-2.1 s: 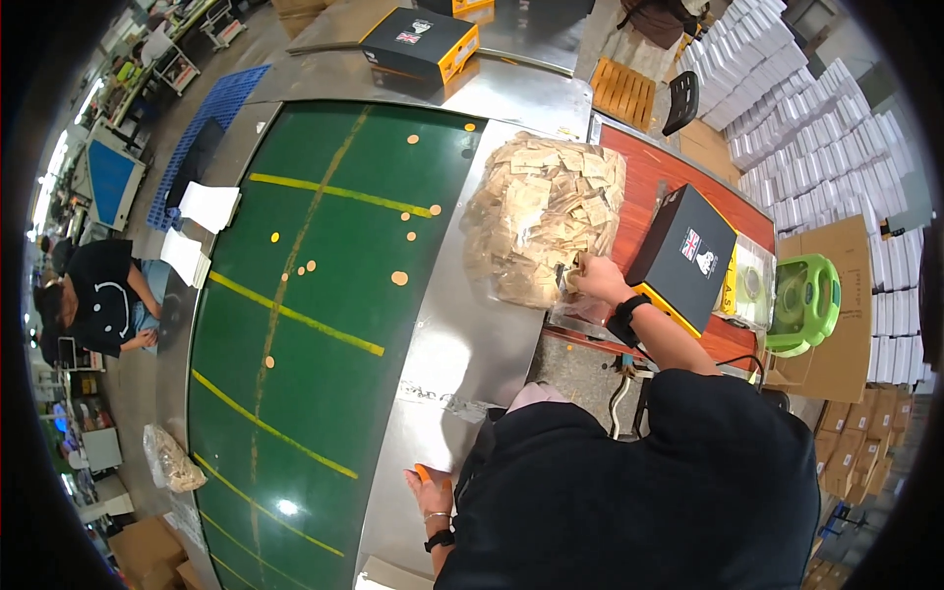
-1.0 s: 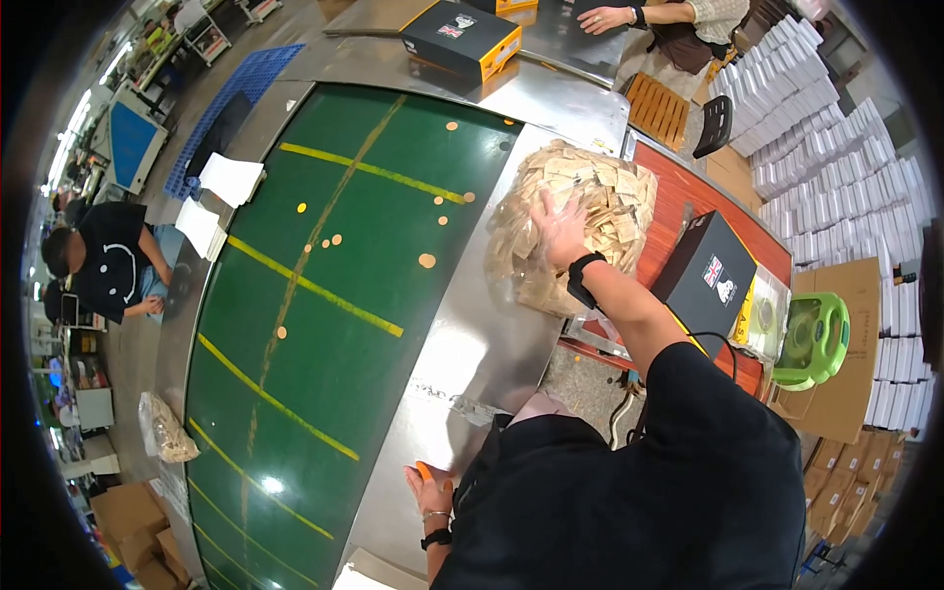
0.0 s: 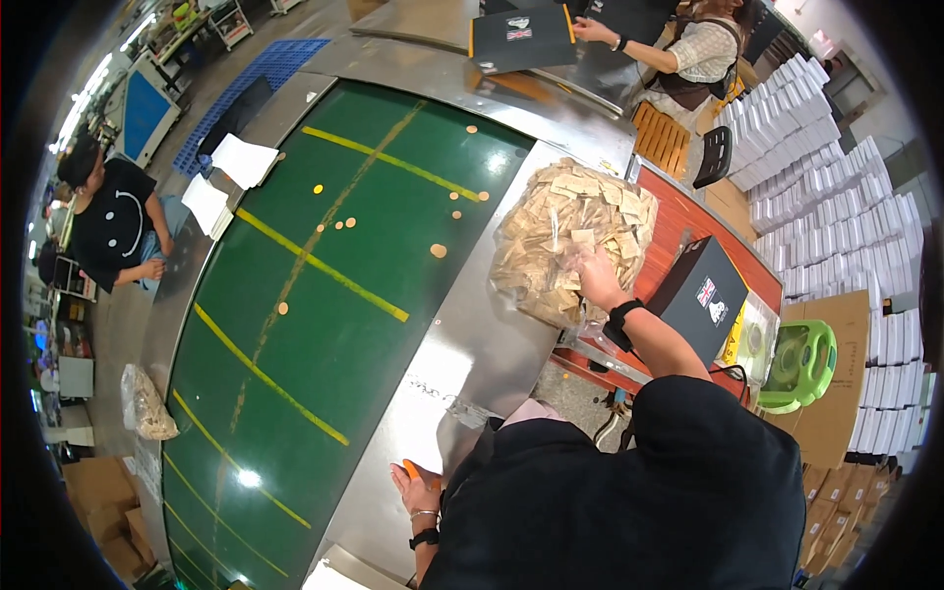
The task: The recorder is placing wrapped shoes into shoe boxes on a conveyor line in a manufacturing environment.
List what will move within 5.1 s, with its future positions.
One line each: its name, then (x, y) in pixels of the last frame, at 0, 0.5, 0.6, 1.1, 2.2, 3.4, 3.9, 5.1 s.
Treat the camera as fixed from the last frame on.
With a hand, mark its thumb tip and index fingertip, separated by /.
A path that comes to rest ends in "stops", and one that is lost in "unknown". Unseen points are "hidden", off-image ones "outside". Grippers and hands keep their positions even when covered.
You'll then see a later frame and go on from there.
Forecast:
left hand: (437, 480)/(430, 472) (434, 482)/(427, 471) (431, 481)/(422, 470) (431, 481)/(406, 467) (438, 482)/(424, 473) (428, 482)/(404, 465) (430, 480)/(415, 471) (422, 484)/(403, 466)
right hand: (583, 277)/(567, 268) (592, 299)/(580, 295) (591, 305)/(578, 294) (574, 300)/(559, 285) (548, 246)/(534, 232) (594, 282)/(590, 276) (559, 256)/(544, 225) (550, 253)/(539, 248)

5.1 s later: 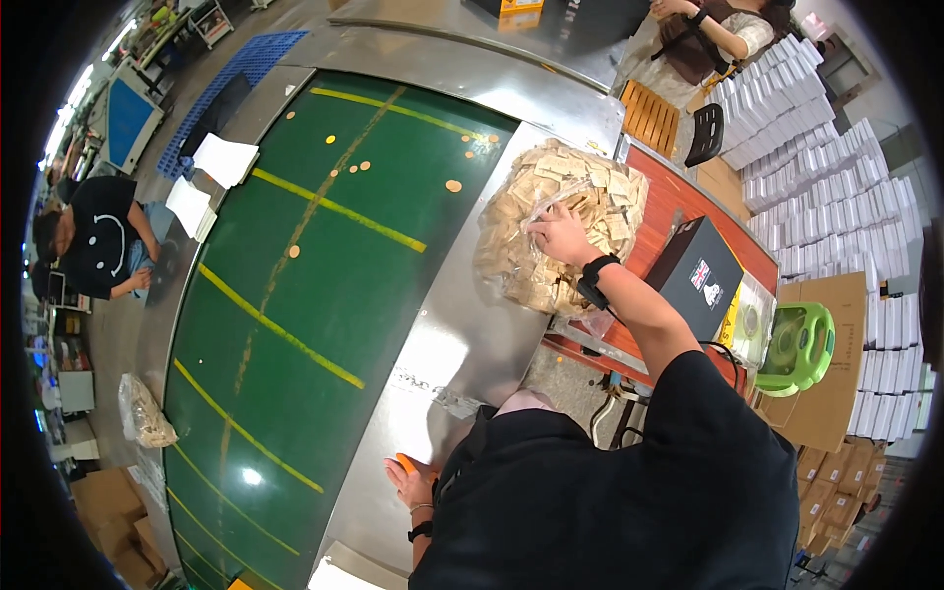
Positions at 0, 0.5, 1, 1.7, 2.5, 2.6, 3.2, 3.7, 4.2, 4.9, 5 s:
right hand: (541, 237)/(530, 232) (553, 263)/(556, 247) (554, 238)/(550, 226) (558, 255)/(552, 244) (572, 263)/(560, 252) (573, 250)/(565, 240) (562, 234)/(567, 234) (600, 253)/(599, 250) (570, 258)/(572, 242) (486, 340)/(471, 325) (470, 361)/(444, 344)

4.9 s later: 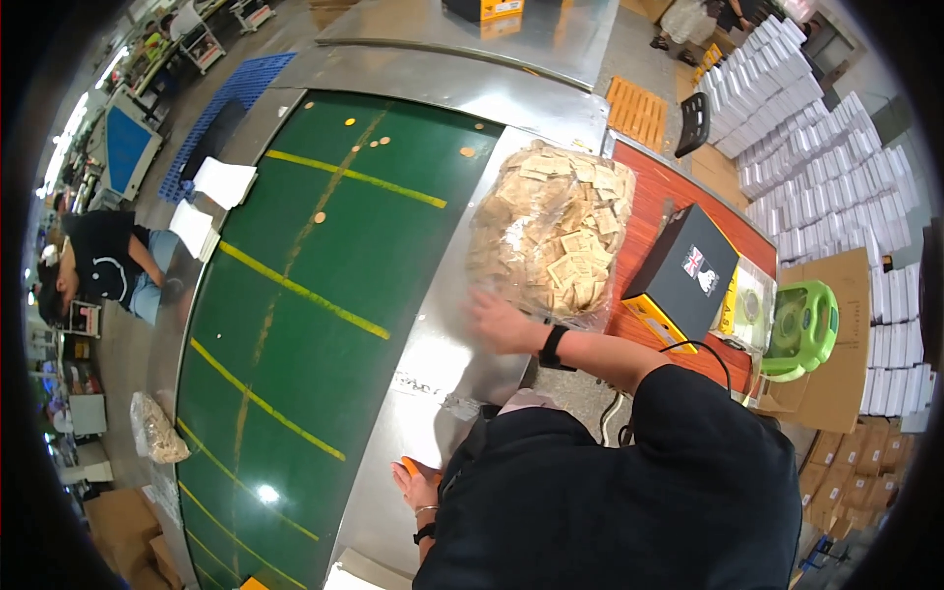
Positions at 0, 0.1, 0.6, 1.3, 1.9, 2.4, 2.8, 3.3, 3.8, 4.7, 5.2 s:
black and orange shoe box: (252, 584) (252, 584) (252, 584) (252, 584) (252, 584) (252, 584) (252, 584) outside (269, 586) (271, 479) (292, 453)
shoe wrapped in white paper: hidden outside outside outside outside outside outside outside outside (205, 505) (231, 471)
shoe wrapped in white paper: hidden outside outside outside outside outside outside outside outside (233, 528) (265, 465)
left hand: (433, 476)/(407, 462) (434, 478)/(397, 466) (452, 483)/(420, 489) (457, 486)/(422, 490) (458, 484)/(420, 489) (435, 487)/(416, 483) (307, 540)/(301, 532) (289, 577)/(280, 579) (275, 563)/(276, 570) (257, 418)/(243, 408) (247, 450)/(272, 458)
right hand: (485, 343)/(470, 329) (471, 365)/(445, 349) (494, 367)/(448, 319) (495, 359)/(447, 311) (495, 359)/(448, 310) (487, 366)/(446, 310) (447, 403)/(408, 373) (467, 452)/(424, 410) (449, 466)/(419, 407) (371, 512)/(374, 481) (297, 411)/(308, 394)

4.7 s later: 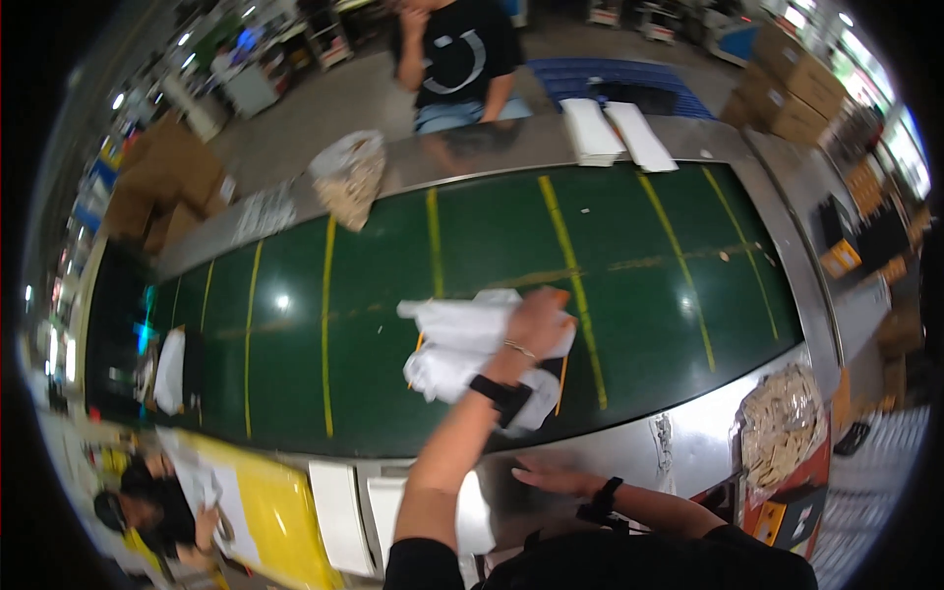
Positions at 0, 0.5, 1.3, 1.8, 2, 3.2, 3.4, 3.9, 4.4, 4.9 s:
black and orange shoe box: (494, 369) (498, 361) (535, 444) (526, 454) (532, 457) (609, 466) (608, 448) (614, 343) (652, 360) (528, 447)
shoe wrapped in white paper: (469, 323) (486, 323) (552, 482) (694, 456) (701, 451) (781, 470) (781, 470) (781, 470) (781, 470) (687, 446)
shoe wrapped in white paper: (465, 378) (527, 361) (593, 467) (714, 437) stops
left hand: (566, 322)/(557, 298) (463, 311)/(456, 337) (506, 455)/(528, 446) (622, 483)/(619, 474) (561, 462)/(553, 449) (530, 454)/(494, 427) (497, 435)/(464, 412) (505, 365)/(498, 351) (504, 412)/(490, 390) (516, 521)/(524, 518)
right hand: (515, 477)/(522, 453) (574, 351)/(571, 345) (594, 462)/(580, 444) (693, 442)/(702, 417) (700, 433)/(718, 406) (709, 463)/(683, 428) (738, 467)/(722, 441) (791, 398)/(795, 378) (825, 378)/(810, 349) (675, 456)/(697, 421)

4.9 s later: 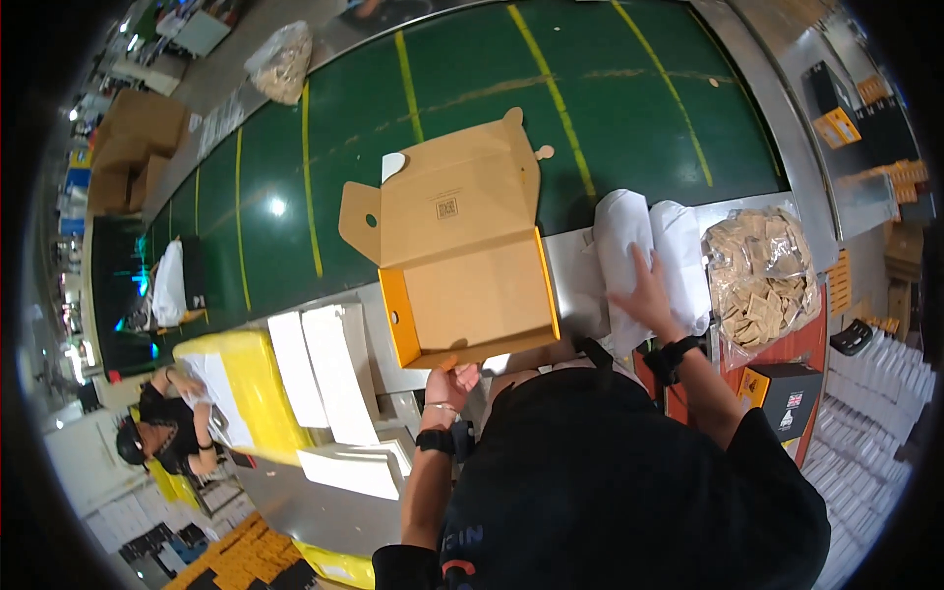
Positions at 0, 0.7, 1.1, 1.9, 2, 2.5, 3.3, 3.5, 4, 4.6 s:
black and orange shoe box: (462, 273) (458, 249) (470, 258) (470, 258) (470, 258) (470, 258) (470, 258) (470, 258) (482, 261) (503, 238)
shoe wrapped in white paper: (625, 265) (468, 312) (468, 313) (533, 316) stops
shoe wrapped in white paper: (680, 268) (680, 268) (680, 268) (680, 268) (674, 259) (605, 241) (496, 278) (518, 279) (508, 266) (508, 266)
white cardboard divider strip: (339, 373) (339, 373) (316, 379) (502, 280) (501, 281) (503, 273) (543, 298) stops
small brown desiccant packet: hidden hidden hidden hidden hidden hidden hidden hidden (754, 316) (538, 285)
left hand: (451, 354)/(461, 352) (469, 349)/(478, 346) (374, 399)/(344, 396) (468, 328)/(468, 315) (464, 326)/(464, 317) (533, 328)/(491, 266) (464, 321)/(484, 282) (480, 323)/(492, 270) (446, 316)/(435, 313) (497, 309)/(488, 282)
right hand: (621, 282)/(644, 242) (518, 318)/(489, 271) (528, 356)/(478, 307) (591, 294)/(589, 257) (645, 272)/(669, 234) (611, 256)/(629, 211) (510, 350)/(503, 327) (549, 321)/(543, 311) (753, 317)/(759, 302) (582, 309)/(592, 258)

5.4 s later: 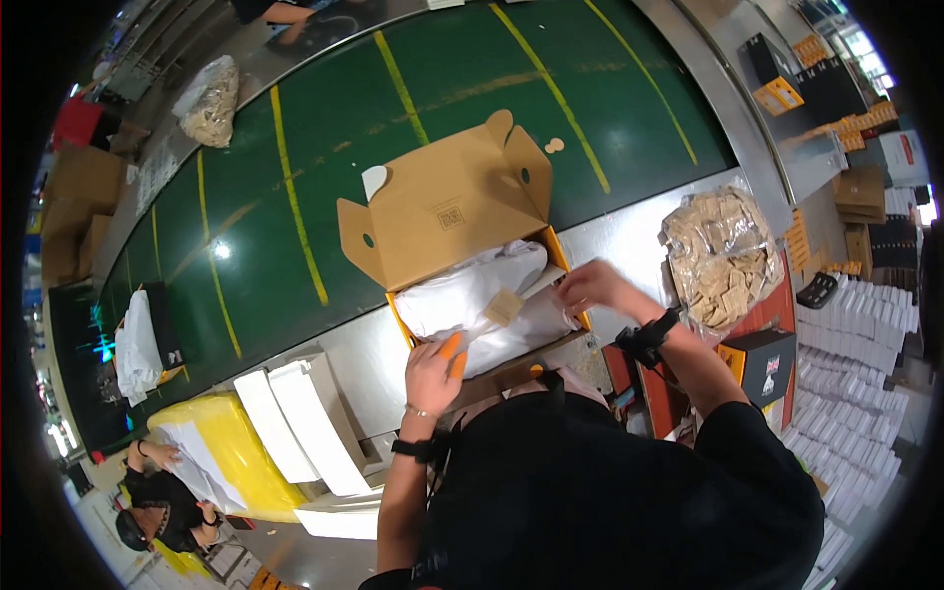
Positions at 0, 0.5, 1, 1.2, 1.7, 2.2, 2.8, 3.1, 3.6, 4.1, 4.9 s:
black and orange shoe box: (465, 263) (461, 246) (470, 288) (474, 289) (481, 292) (475, 290) (468, 267) (462, 266) (460, 274) (463, 271) (471, 269)
left hand: (461, 354)/(460, 339) (384, 350)/(348, 337) (412, 347)/(409, 331) (411, 352)/(404, 335) (421, 311)/(402, 286) (412, 340)/(406, 331) (404, 328)/(373, 311) (396, 303)/(382, 312) (381, 339)/(375, 345) (389, 338)/(382, 339) (432, 299)/(414, 266)
right hand: (569, 293)/(564, 295) (553, 146)/(511, 156) (550, 290)/(558, 245) (583, 305)/(576, 277) (542, 262)/(552, 227) (554, 290)/(554, 266) (578, 235)/(556, 218) (560, 270)/(573, 216) (583, 271)/(577, 220) (568, 255)/(562, 222) (515, 274)/(500, 242)

